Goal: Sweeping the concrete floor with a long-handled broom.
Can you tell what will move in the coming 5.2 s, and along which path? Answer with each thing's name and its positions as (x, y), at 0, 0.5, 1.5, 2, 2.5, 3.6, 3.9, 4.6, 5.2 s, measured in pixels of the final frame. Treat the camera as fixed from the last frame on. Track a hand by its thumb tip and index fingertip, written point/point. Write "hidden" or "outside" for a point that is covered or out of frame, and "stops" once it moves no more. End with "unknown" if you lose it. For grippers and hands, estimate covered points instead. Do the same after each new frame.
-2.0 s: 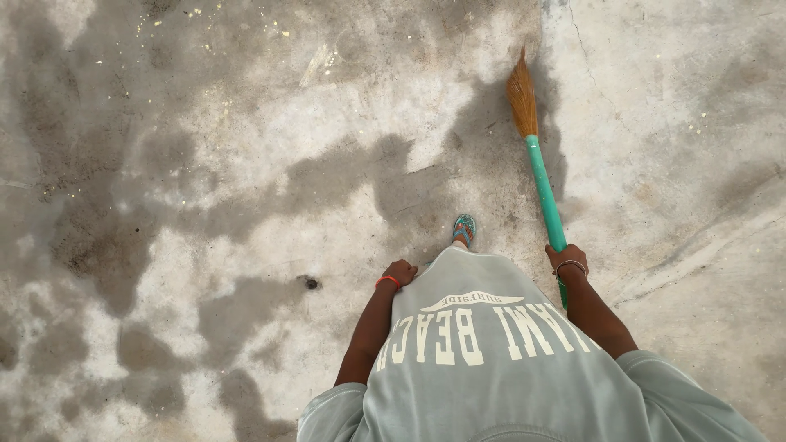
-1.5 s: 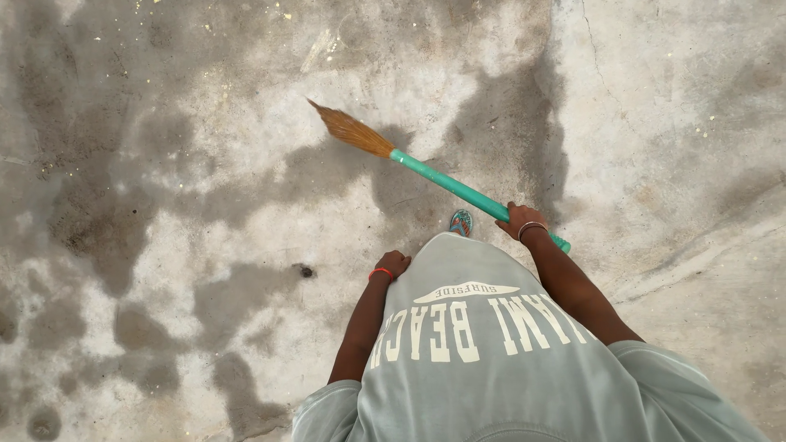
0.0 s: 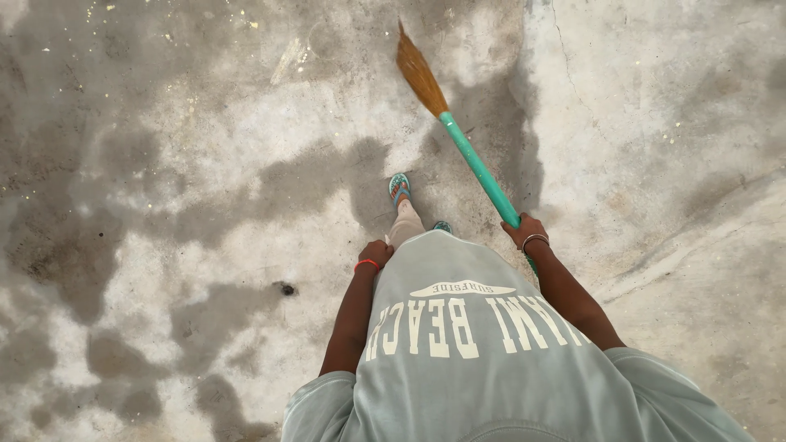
grass broom with green handle: (464, 146) (383, 158) (481, 80) (389, 64) (373, 84) outside outside outside outside
left hand: (394, 244)/(388, 251) (375, 214)/(369, 222) (341, 187)/(335, 198) (343, 178)/(335, 188) (347, 147)/(340, 158) (377, 82)/(373, 89) (375, 79)/(372, 87) (363, 32)/(359, 40) outside/(347, 9)
right hand: (500, 222)/(517, 224) (442, 176)/(450, 163) (478, 138)/(485, 158) (444, 135)/(463, 138) (432, 110)/(444, 96) (515, 47)/(523, 65) (494, 39)/(512, 47) (480, 7)/outside outside

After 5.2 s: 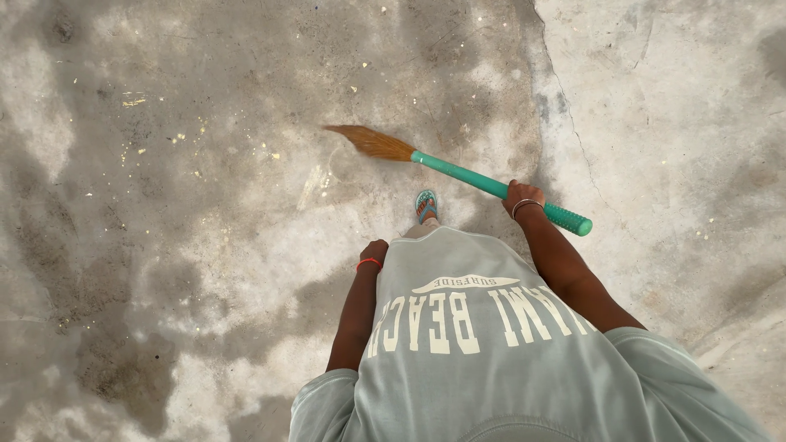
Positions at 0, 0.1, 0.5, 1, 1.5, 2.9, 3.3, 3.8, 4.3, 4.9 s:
grass broom with green handle: (452, 171) (472, 156) (536, 137) (457, 128) (445, 112) (462, 42) outside outside outside outside
left hand: (386, 249)/(386, 252) (383, 245)/(383, 247) (375, 232)/(375, 234) (382, 222)/(378, 227) (386, 192)/(378, 200) (418, 123)/(415, 131) (413, 101)/(411, 106) (417, 50)/(412, 59) (393, 29)/(387, 39) (382, 10)/(374, 21)
right hand: (504, 202)/(516, 193) (511, 201)/(530, 194) (530, 200)/(543, 209) (498, 197)/(514, 189) (497, 152)/(505, 144) (516, 82)/(532, 76) (568, 62)/(581, 80) (538, 28)/(556, 35) outside outside/(544, 2)

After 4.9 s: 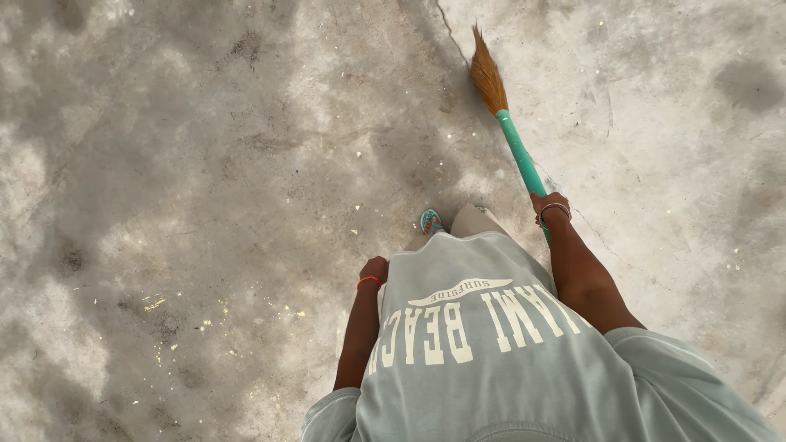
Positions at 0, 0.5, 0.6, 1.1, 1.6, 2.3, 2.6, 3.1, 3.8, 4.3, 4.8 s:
grass broom with green handle: (515, 141) (438, 137) (427, 148) (443, 129) (532, 73) (436, 97) (439, 82) (531, 28) (422, 25) outside outside
left hand: (394, 259)/(388, 266) (396, 246)/(390, 254) (397, 241)/(390, 249) (396, 207)/(388, 216) (398, 186)/(392, 197) (405, 182)/(403, 187) (411, 170)/(408, 179) (404, 163)/(401, 170) (386, 108)/(382, 116) (364, 89)/(362, 98) (350, 74)/(347, 83)
right hand: (528, 197)/(538, 214) (492, 196)/(510, 194) (483, 190)/(501, 181) (497, 160)/(514, 150) (538, 129)/(547, 147) (507, 120)/(518, 107) (506, 102)/(515, 87) (549, 89)/(563, 105) (489, 58)/(506, 49) (478, 28)/(496, 21) (487, 2)/(498, 24)

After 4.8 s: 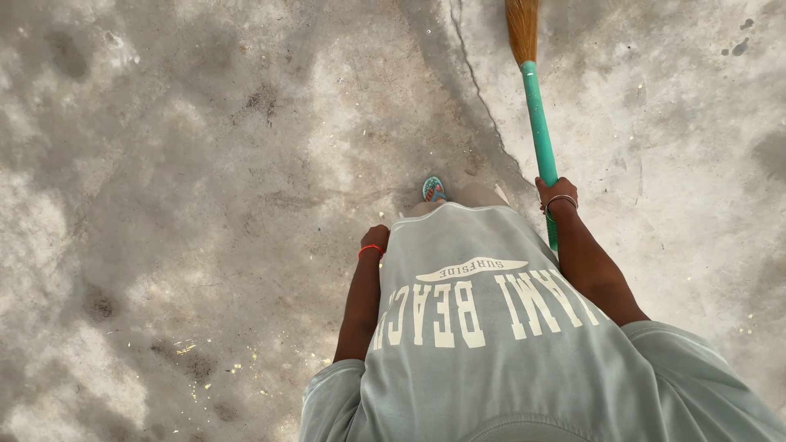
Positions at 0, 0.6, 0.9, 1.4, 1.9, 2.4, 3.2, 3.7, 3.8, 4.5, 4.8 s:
grass broom with green handle: (537, 113) (430, 134) (438, 97) (533, 27) (478, 12) (478, 17) outside outside outside outside outside
left hand: (390, 231)/(387, 236) (393, 219)/(388, 225) (396, 183)/(389, 192) (398, 155)/(398, 160) (413, 134)/(406, 146) (409, 136)/(407, 142) (412, 97)/(406, 107) (404, 46)/(398, 56) (403, 43)/(398, 53) (401, 31)/(396, 42) (401, 30)/(397, 38)
right hand: (536, 178)/(545, 197) (492, 167)/(507, 153) (504, 130)/(518, 118) (551, 94)/(571, 105) (538, 84)/(558, 86) (531, 62)/(552, 55) (549, 34)/(569, 39) outside outside outside/(573, 2) (535, 7)/(555, 13)

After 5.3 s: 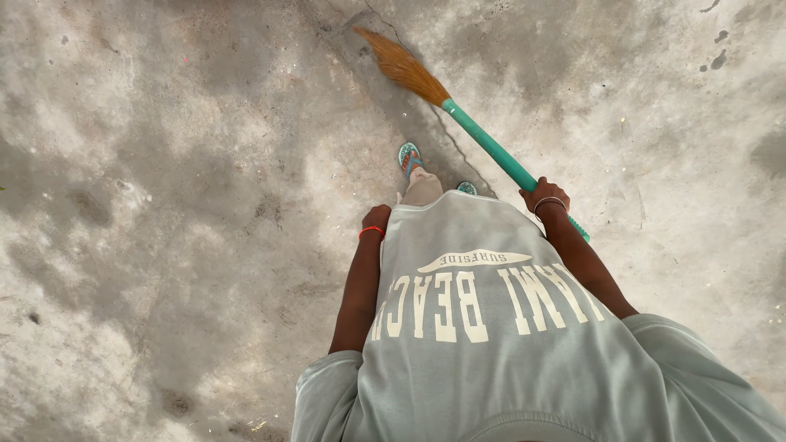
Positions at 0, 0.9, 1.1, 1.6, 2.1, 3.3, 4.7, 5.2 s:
grass broom with green handle: (474, 130) (416, 95) (384, 111) (379, 58) outside (469, 121) (560, 53) (608, 9)
left hand: (388, 213)/(388, 217) (361, 186)/(362, 189) (351, 183)/(345, 190) (345, 174)/(340, 186) (351, 116)/(345, 131) (363, 168)/(352, 175) (433, 102)/(430, 109) (427, 91)/(417, 98)
right hand: (518, 191)/(538, 189) (473, 156)/(494, 154) (443, 144)/(459, 133) (437, 97)/(453, 85) (497, 76)/(519, 83) (500, 191)/(519, 195) (576, 128)/(595, 137) (588, 115)/(595, 135)

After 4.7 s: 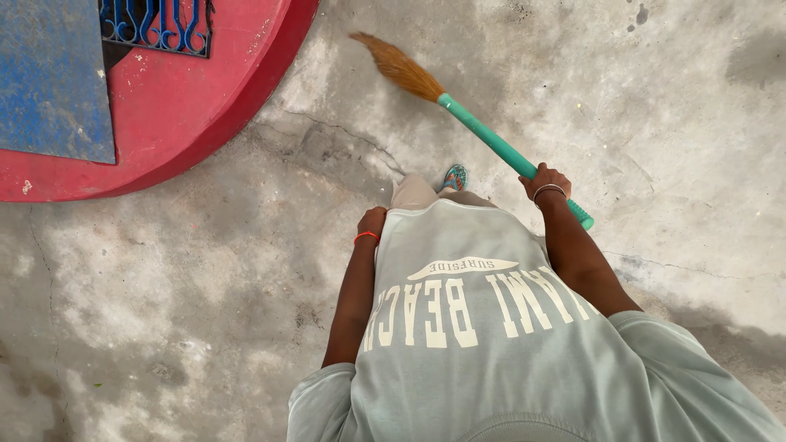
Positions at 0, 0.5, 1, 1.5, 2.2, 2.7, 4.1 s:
grass broom with green handle: (473, 124) (494, 77) (387, 108) (396, 58) outside outside outside
left hand: (386, 211)/(388, 215) (378, 204)/(374, 211) (353, 163)/(351, 170) (317, 158)/(320, 162) (316, 136)/(311, 147) (297, 75)/(295, 89) outside
right hand: (518, 178)/(540, 176) (522, 167)/(539, 176) (449, 128)/(462, 116) (449, 100)/(470, 94) (435, 70)/(457, 80) (452, 22)/(475, 30) outside

